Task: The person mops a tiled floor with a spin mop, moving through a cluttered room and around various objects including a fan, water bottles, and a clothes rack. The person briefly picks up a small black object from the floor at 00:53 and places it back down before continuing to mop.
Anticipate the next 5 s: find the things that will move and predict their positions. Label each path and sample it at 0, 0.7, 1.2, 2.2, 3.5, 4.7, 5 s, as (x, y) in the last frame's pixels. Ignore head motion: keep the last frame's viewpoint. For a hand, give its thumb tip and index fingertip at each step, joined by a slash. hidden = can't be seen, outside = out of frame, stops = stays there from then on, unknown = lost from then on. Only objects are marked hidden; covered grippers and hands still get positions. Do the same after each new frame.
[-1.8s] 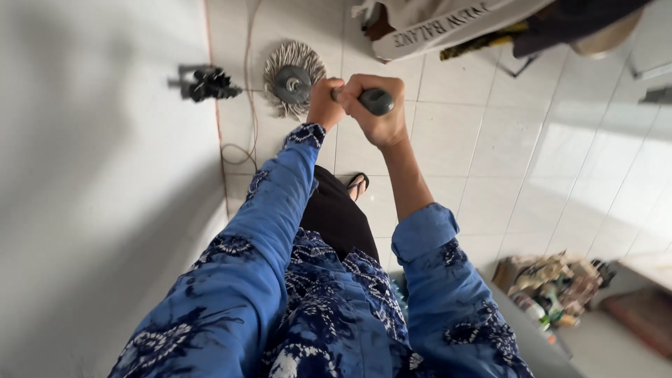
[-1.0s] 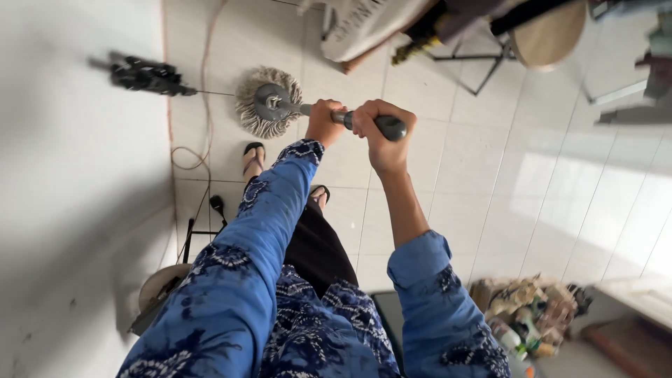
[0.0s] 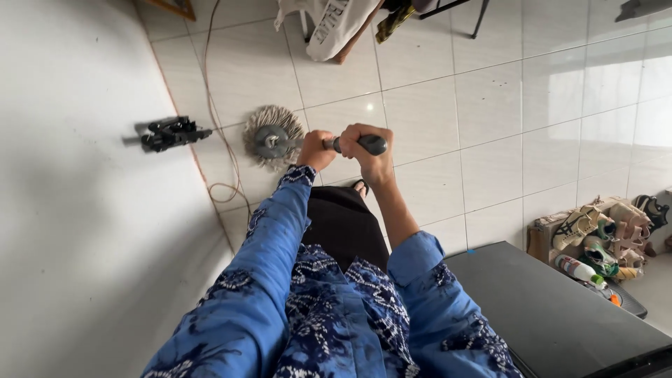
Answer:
grey spin mop: (274, 141) (453, 122) (514, 121) outside (447, 297) (449, 282) (448, 332)
left hand: (336, 140)/(331, 150) (465, 156)/(460, 159) (489, 158)/(485, 157) (410, 52)/(404, 47) (387, 292)/(388, 293) (384, 278)/(386, 279) (392, 320)/(389, 317)
right hand: (340, 141)/(348, 156) (527, 155)/(525, 167) (567, 147)/(564, 160) (498, 22)/(490, 37) (478, 339)/(470, 342) (480, 326)/(474, 328) (478, 364)/(469, 366)

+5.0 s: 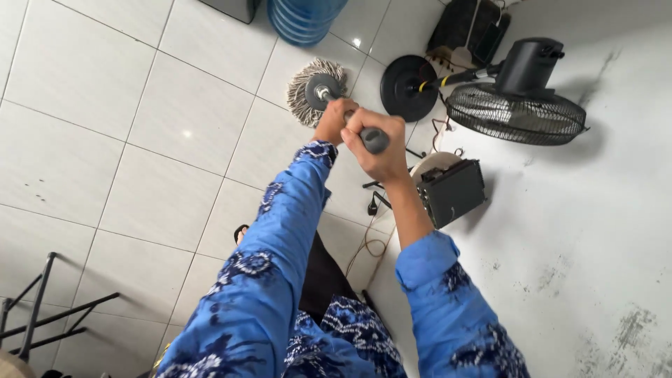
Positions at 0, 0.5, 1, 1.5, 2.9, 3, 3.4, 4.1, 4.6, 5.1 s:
grey spin mop: (323, 92) (167, 184) (175, 205) (361, 171) (328, 188) (333, 229) (306, 309) (322, 195) (307, 236) outside
left hand: (362, 114)/(362, 118) (230, 169)/(233, 168) (251, 214)/(261, 204) (373, 211)/(376, 212) (286, 239)/(296, 239) (284, 269)/(291, 267) (237, 335)/(243, 335) (276, 218)/(277, 219) (249, 236)/(254, 242) (190, 374)/(191, 362)
right hand: (340, 127)/(353, 146) (183, 188)/(198, 201) (227, 254)/(236, 277) (398, 243)/(397, 264) (309, 279)/(289, 293) (306, 312)/(285, 325) outside (317, 287)/(295, 292) (275, 332)/(253, 336) outside

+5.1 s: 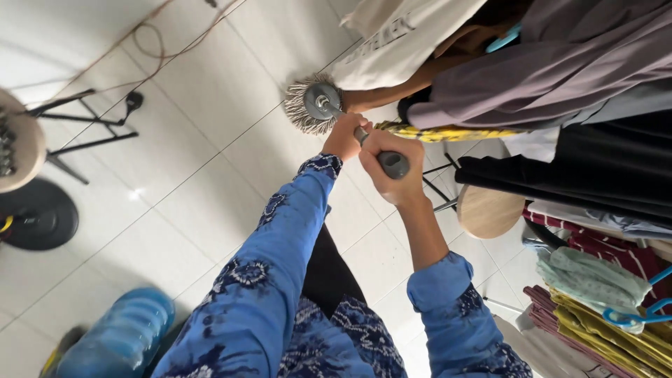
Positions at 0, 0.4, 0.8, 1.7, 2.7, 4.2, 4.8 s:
grey spin mop: (323, 102) (320, 84) (165, 163) (52, 250) outside (137, 311) (7, 264)
left hand: (372, 127)/(364, 137) (361, 110)/(363, 119) (262, 161)/(264, 157) (153, 214)/(153, 227) (33, 255)/(50, 254) (195, 237)/(190, 253) (96, 204)/(100, 213)
right hand: (362, 149)/(368, 168) (349, 126)/(361, 143) (224, 193)/(246, 208) (52, 334)/(69, 341) outside (132, 365)/(140, 369) outside

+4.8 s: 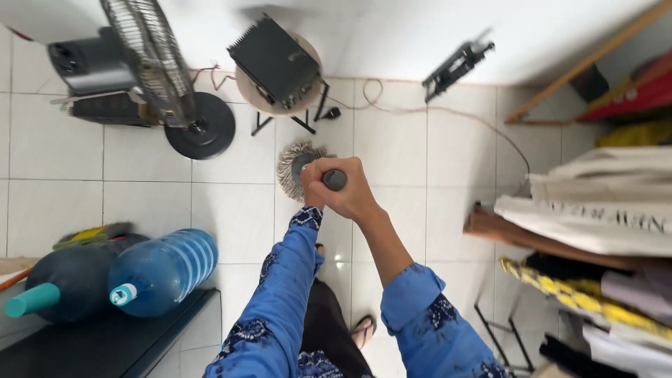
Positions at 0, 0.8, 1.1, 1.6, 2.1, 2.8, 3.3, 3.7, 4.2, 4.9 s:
grey spin mop: (299, 168) (302, 171) (384, 219) (489, 255) (389, 229) (374, 223) (548, 298) (501, 285) (341, 262) (424, 286)
left hand: (336, 168)/(333, 175) (339, 173)/(333, 175) (404, 221)/(394, 232) (484, 286)/(473, 286) (438, 270)/(431, 271) (399, 248)/(390, 256) (507, 309)/(499, 305) (500, 309)/(501, 307) (395, 266)/(394, 262) (449, 306)/(440, 308)
right hand: (312, 184)/(318, 192) (330, 199)/(340, 208) (427, 271)/(436, 284) (536, 336)/(534, 348) (499, 304)/(497, 315) (463, 300)/(464, 311) (575, 374)/outside (595, 377)/outside (449, 325)/(450, 332) outside

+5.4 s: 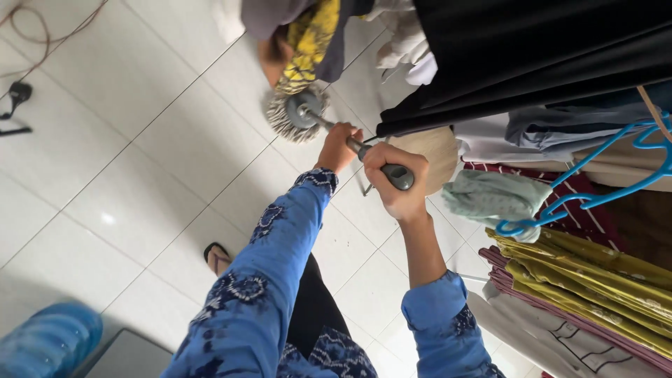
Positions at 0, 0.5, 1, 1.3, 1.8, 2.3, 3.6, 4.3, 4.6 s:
grey spin mop: (304, 111) (363, 61) (292, 145) (226, 224) (177, 305) (321, 209) outside (271, 322) (370, 284)
left hand: (362, 131)/(356, 141) (389, 82)/(379, 91) (367, 135)/(361, 141) (314, 180)/(314, 177) (254, 236)/(258, 243) (375, 184)/(372, 192) (236, 325)/(227, 317) (338, 267)/(338, 270) (409, 259)/(409, 257)
right hand: (371, 165)/(369, 182) (405, 97)/(403, 107) (388, 150)/(394, 161) (329, 216)/(334, 221) (262, 309)/(267, 317) (404, 271)/(408, 284) outside (367, 377)/outside (477, 344)/(480, 358)

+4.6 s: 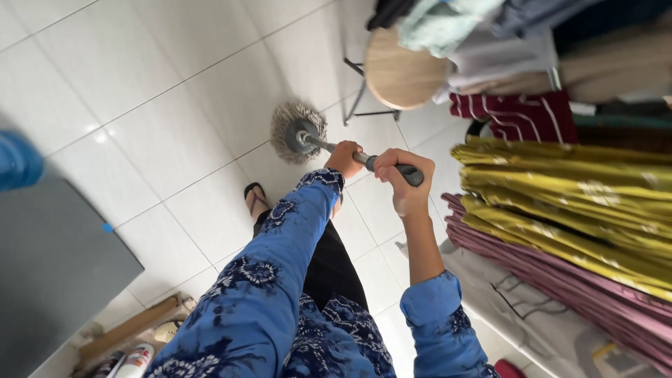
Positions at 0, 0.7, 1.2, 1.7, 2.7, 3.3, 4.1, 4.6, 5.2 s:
grey spin mop: (303, 136) (444, 173) (465, 134) (457, 104) (460, 156) (485, 205) (460, 198) (457, 234) (444, 286)
left hand: (361, 161)/(362, 160) (439, 190)/(435, 195) (454, 167)/(452, 171) (436, 142)/(430, 144) (417, 180)/(424, 187) (453, 191)/(444, 192) (390, 190)/(389, 186) (400, 214)/(398, 209) (370, 268)/(371, 262)
right hand: (381, 167)/(380, 182) (504, 200)/(502, 212) (511, 169)/(509, 176) (482, 136)/(481, 142) (520, 208)/(517, 212) (543, 234)/(517, 228) (418, 246)/(406, 242) (418, 278)/(410, 275) (414, 329)/(404, 324)

